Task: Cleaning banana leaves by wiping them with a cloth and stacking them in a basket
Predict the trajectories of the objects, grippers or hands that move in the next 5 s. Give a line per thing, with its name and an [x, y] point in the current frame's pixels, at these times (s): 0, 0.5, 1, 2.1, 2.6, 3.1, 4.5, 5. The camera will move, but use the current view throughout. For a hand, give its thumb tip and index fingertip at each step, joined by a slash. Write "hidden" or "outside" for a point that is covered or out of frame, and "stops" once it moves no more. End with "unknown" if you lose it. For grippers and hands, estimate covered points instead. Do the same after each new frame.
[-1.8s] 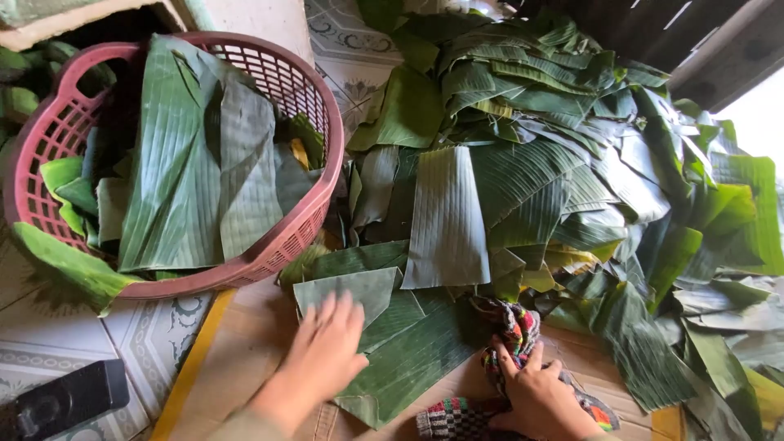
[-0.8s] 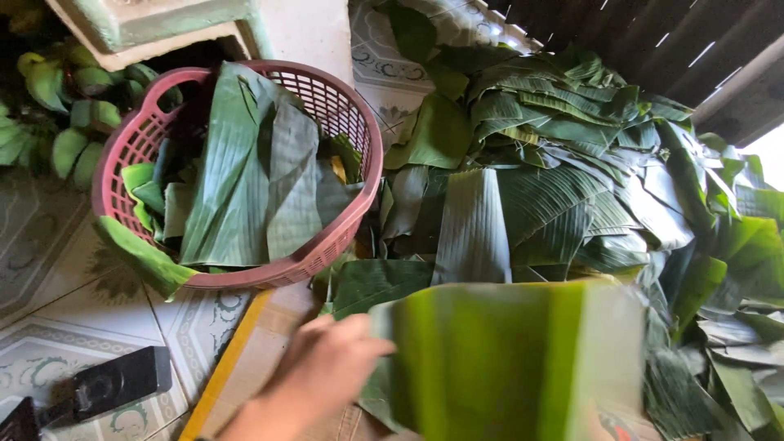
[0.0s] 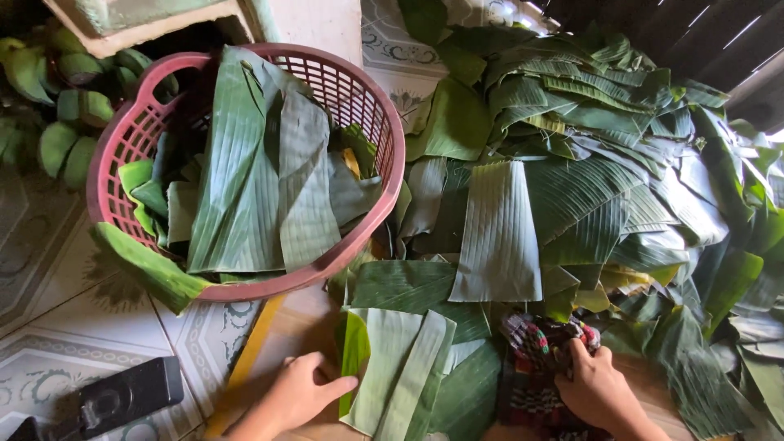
multicolored knitted cloth: [541, 367] [537, 372] [545, 370] [523, 362] [566, 361] hidden [538, 368] [538, 368]
wide banana leaf piece with a rounded end: [394, 371] [360, 385] [413, 355] [396, 379] [435, 368] [393, 360] [279, 203] [279, 203]
left hand: [349, 384]/[325, 385] [303, 381]/[292, 379] [329, 354]/[331, 353] [329, 384]/[319, 384] [343, 395]/[358, 377] [309, 375]/[311, 365] [281, 308]/[255, 301] [231, 308]/[220, 291]
right hand: [561, 382]/[572, 350] [556, 383]/[566, 352] [557, 420]/[543, 351] [523, 388]/[520, 340] [568, 387]/[562, 325] [395, 362]/[397, 354] unknown

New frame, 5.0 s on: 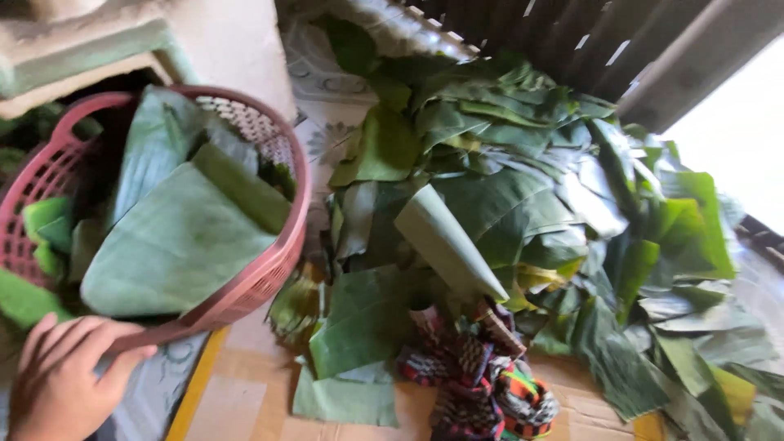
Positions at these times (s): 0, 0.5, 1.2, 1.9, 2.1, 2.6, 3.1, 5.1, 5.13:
multicolored knitted cloth: [475, 377] [475, 377] [514, 365] [510, 363] [511, 356] [525, 348] [514, 354] [442, 380] [448, 375]
curled tapering banana leaf piece: hidden hidden [401, 315] [320, 376] [313, 376] [362, 352] [304, 353] [351, 390] [347, 397]
squarish pale banana leaf piece: hidden hidden [425, 304] [355, 413] [353, 393] [382, 377] [177, 322] stops
left hand: [144, 354]/[131, 337] [239, 371]/[240, 353] [384, 307]/[387, 304] [262, 408]/[272, 364] outside/[227, 419] [257, 408]/[267, 392] [228, 417]/[211, 377] [284, 416]/[284, 431] [283, 417]/[282, 434]

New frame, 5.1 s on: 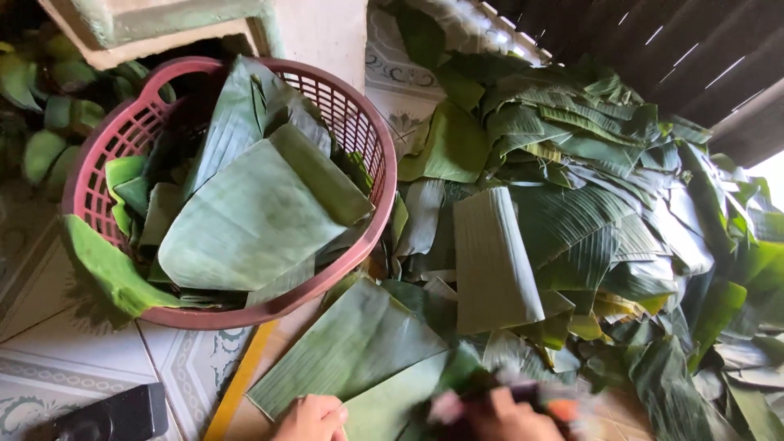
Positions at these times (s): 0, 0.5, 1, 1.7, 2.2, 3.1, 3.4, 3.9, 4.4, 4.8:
multicolored knitted cloth: [514, 402] [618, 314] [428, 285] [572, 371] [431, 393] [583, 384] [582, 382] [592, 400] stops
curled tapering banana leaf piece: [394, 402] [393, 345] [376, 379] [415, 384] [391, 361] [233, 230] stops
squarish pale banana leaf piece: [349, 347] [349, 347] [349, 347] [349, 347] [349, 347] [349, 347] [408, 436] outside outside outside
left hand: [337, 415]/[335, 431] [335, 389]/[344, 399] [325, 397]/[328, 403] [336, 401]/[346, 395] [335, 406]/[340, 390] [264, 401]/[258, 376] [279, 394]/[272, 366] [281, 382]/[283, 381] [298, 427]/[303, 411] [299, 419]/[292, 427]
right hand: [481, 412]/[483, 388] [634, 328]/[657, 294] [420, 300]/[429, 267] [571, 352]/[571, 336] [390, 398]/[390, 373] [531, 395]/[555, 354] [532, 399]/[554, 354] [537, 406]/[563, 358] stops

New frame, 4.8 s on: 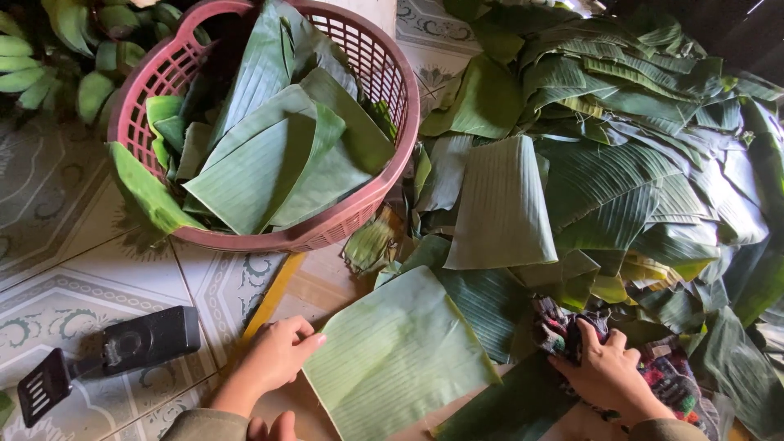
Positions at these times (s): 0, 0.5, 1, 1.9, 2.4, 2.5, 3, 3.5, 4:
squarish pale banana leaf piece: [398, 355] [396, 299] [405, 353] [417, 359] [422, 364] [430, 371] [416, 358] [421, 362] [428, 378]
left hand: [318, 342]/[312, 348] [320, 333]/[326, 335] [314, 366]/[307, 376] [324, 354]/[323, 356] [324, 359]/[327, 367] [330, 364]/[327, 371] [322, 360]/[320, 369] [331, 342]/[326, 370] [335, 381]/[320, 378]

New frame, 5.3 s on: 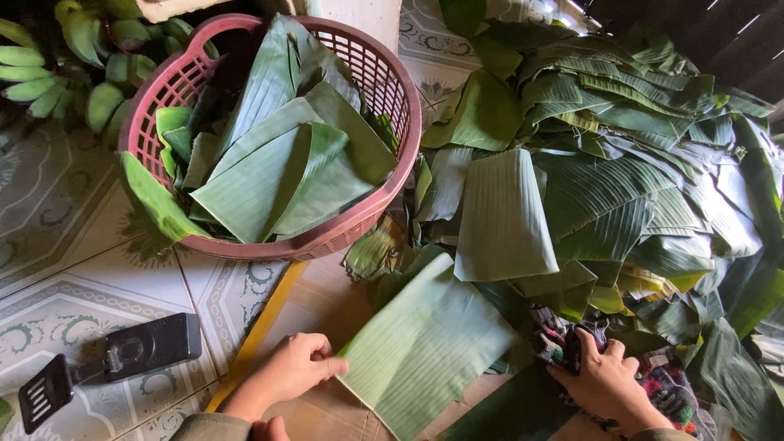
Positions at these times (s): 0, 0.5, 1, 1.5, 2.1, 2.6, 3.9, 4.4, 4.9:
squarish pale banana leaf piece: [425, 347] [429, 358] [428, 353] [432, 366] [429, 364] [429, 365] [424, 356] stops
left hand: [339, 367]/[325, 372] [329, 375]/[326, 376] [335, 358]/[325, 380] [334, 395]/[322, 391] [335, 389]/[321, 392] [328, 353]/[330, 371] [322, 365]/[323, 370] [324, 365]/[327, 365] [329, 374]/[328, 384]

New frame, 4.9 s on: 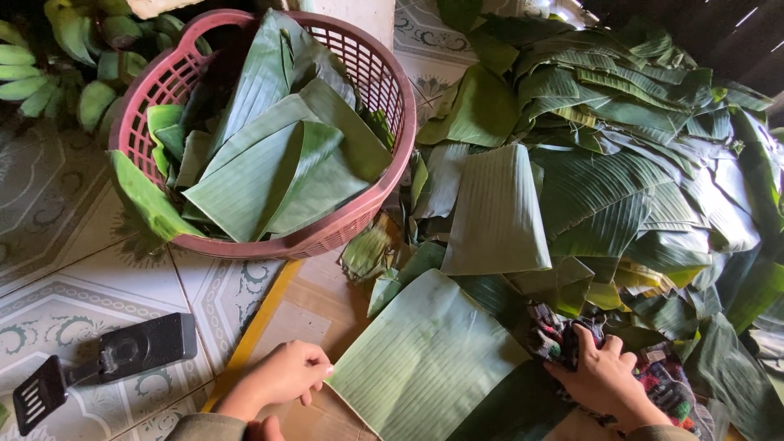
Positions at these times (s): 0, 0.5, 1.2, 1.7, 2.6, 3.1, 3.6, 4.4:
left hand: [326, 372]/[325, 382] [324, 374]/[322, 379] [321, 375]/[317, 389] [320, 376]/[318, 388] [326, 372]/[325, 379] [327, 384]/[320, 384] [322, 384]/[315, 380] [317, 350]/[321, 365]

